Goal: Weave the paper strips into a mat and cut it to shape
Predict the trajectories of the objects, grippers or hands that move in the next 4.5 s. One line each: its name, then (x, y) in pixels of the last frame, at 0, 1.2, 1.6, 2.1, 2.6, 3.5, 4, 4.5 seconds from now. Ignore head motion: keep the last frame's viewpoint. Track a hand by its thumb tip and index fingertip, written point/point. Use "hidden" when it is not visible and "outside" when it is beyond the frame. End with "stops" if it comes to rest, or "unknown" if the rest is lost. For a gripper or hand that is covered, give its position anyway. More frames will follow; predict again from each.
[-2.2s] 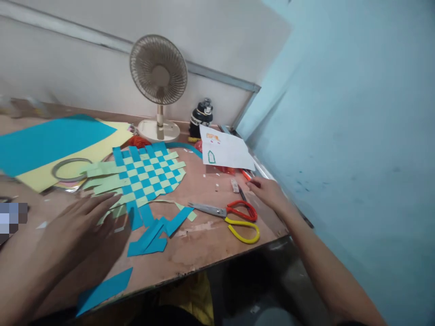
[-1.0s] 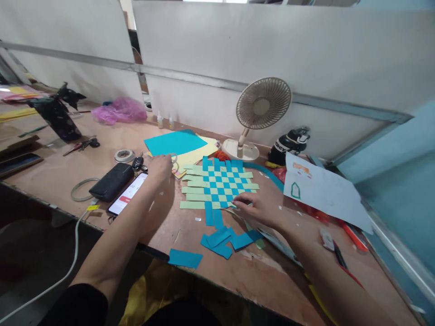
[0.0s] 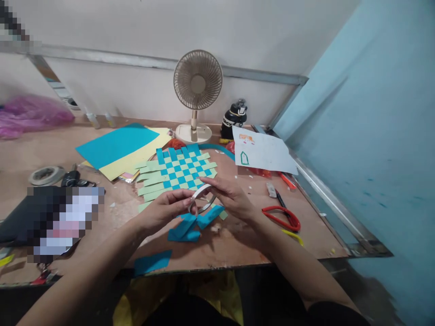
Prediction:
thin white tape roll: (203, 199) (202, 204) (198, 203) (198, 201) (199, 204) (217, 218) (206, 227) (193, 194)
scissors with red and yellow handles: (272, 218) (272, 218) (272, 218) (272, 218) (272, 218) (262, 221) (261, 222) (275, 225)
left hand: (192, 200)/(196, 201) (194, 199)/(189, 208) (195, 204)/(189, 205) (191, 201)/(190, 211) (193, 200)/(190, 211) (205, 215)/(202, 221) (201, 209)/(194, 214) (178, 184)/(177, 201)
right hand: (210, 189)/(197, 178) (209, 201)/(191, 192) (212, 200)/(196, 190) (208, 202)/(196, 195) (209, 201)/(196, 193) (270, 223)/(265, 205) (276, 239)/(280, 231) (269, 250)/(266, 243)

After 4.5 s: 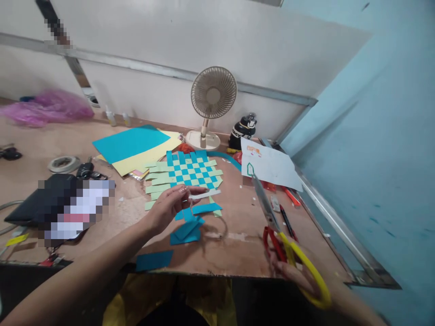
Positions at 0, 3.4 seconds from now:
thin white tape roll: (203, 197) (190, 188)
scissors with red and yellow handles: (279, 235) (260, 209)
left hand: (189, 186)/(186, 202) (176, 175)/(176, 187)

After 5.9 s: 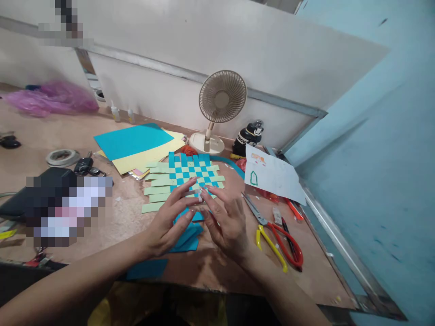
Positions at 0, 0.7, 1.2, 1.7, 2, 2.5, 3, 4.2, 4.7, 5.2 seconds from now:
thin white tape roll: (196, 204) (200, 213) (197, 207) (197, 207) (197, 207) (201, 210) (203, 212) (253, 215) (253, 218) (253, 218)
left hand: (191, 212)/(205, 200) (197, 228)/(211, 214) (195, 211)/(203, 207) (195, 211)/(204, 208) (194, 212)/(205, 208) (196, 214)/(206, 212) (196, 218)/(207, 215) (150, 151)/(157, 182) (169, 186)/(173, 191) (172, 193)/(175, 198)
right hand: (206, 208)/(200, 192) (207, 211)/(202, 205) (210, 211)/(202, 201) (208, 212)/(198, 203) (207, 212)/(198, 204) (209, 209)/(202, 209) (208, 212)/(202, 212) (242, 202)/(245, 208) (181, 226)/(181, 218) (177, 221)/(178, 218)

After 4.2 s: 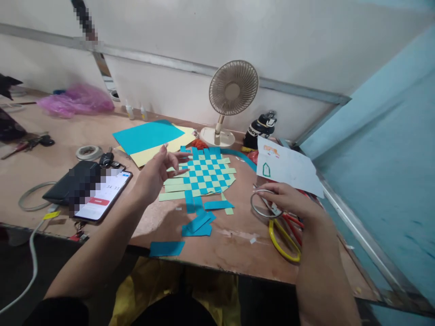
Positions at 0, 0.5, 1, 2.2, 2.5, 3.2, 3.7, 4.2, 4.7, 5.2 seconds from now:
left hand: (168, 141)/(175, 171) (185, 175)/(188, 181) (187, 182)/(190, 188) (186, 182)/(189, 185) (187, 185)/(189, 191) (187, 191)/(192, 192) stops
right hand: (255, 192)/(257, 198) (196, 213)/(196, 206) (191, 210)/(193, 207) (196, 187)/(190, 184) (197, 182)/(190, 179) (195, 182)/(192, 182) (191, 186)/(192, 188) stops

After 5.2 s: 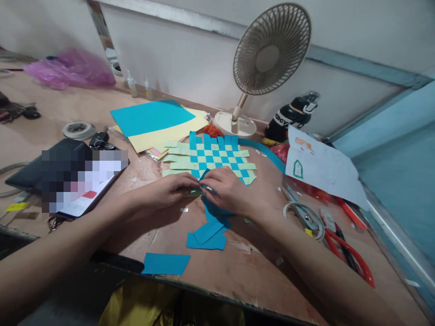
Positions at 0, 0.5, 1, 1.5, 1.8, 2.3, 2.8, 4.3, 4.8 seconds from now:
left hand: (196, 191)/(203, 194) (195, 191)/(202, 196) (197, 191)/(203, 196) (191, 200)/(195, 198) (194, 190)/(198, 180) (195, 180)/(191, 170) (195, 185)/(201, 186) (196, 191)/(202, 186) (194, 191)/(202, 186)
right hand: (202, 187)/(201, 187) (202, 187)/(201, 189) (202, 184)/(200, 185) (202, 183)/(201, 185) (210, 178)/(209, 181) (203, 193)/(205, 196) (201, 194)/(208, 199) stops

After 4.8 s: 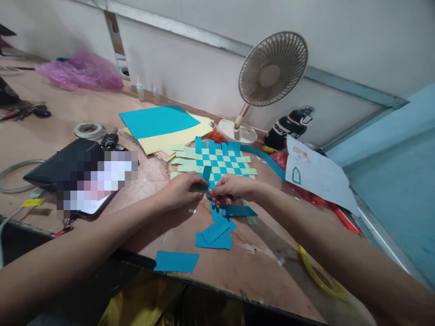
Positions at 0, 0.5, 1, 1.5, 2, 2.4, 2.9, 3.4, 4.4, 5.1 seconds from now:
left hand: (202, 194)/(208, 189) (201, 193)/(209, 188) (201, 193)/(207, 187) (203, 193)/(208, 187) (205, 189)/(211, 173) (200, 184)/(207, 172) (202, 188)/(209, 177) (196, 201)/(209, 178) (196, 197)/(201, 189) (196, 196)/(205, 191)
right hand: (207, 198)/(215, 202) (213, 198)/(211, 187) (208, 214)/(206, 196) (210, 212)/(206, 199) (208, 211)/(206, 198) (213, 209)/(209, 204) (216, 208)/(211, 204) (214, 208)/(211, 206) (215, 209)/(211, 206) (214, 210)/(209, 203)

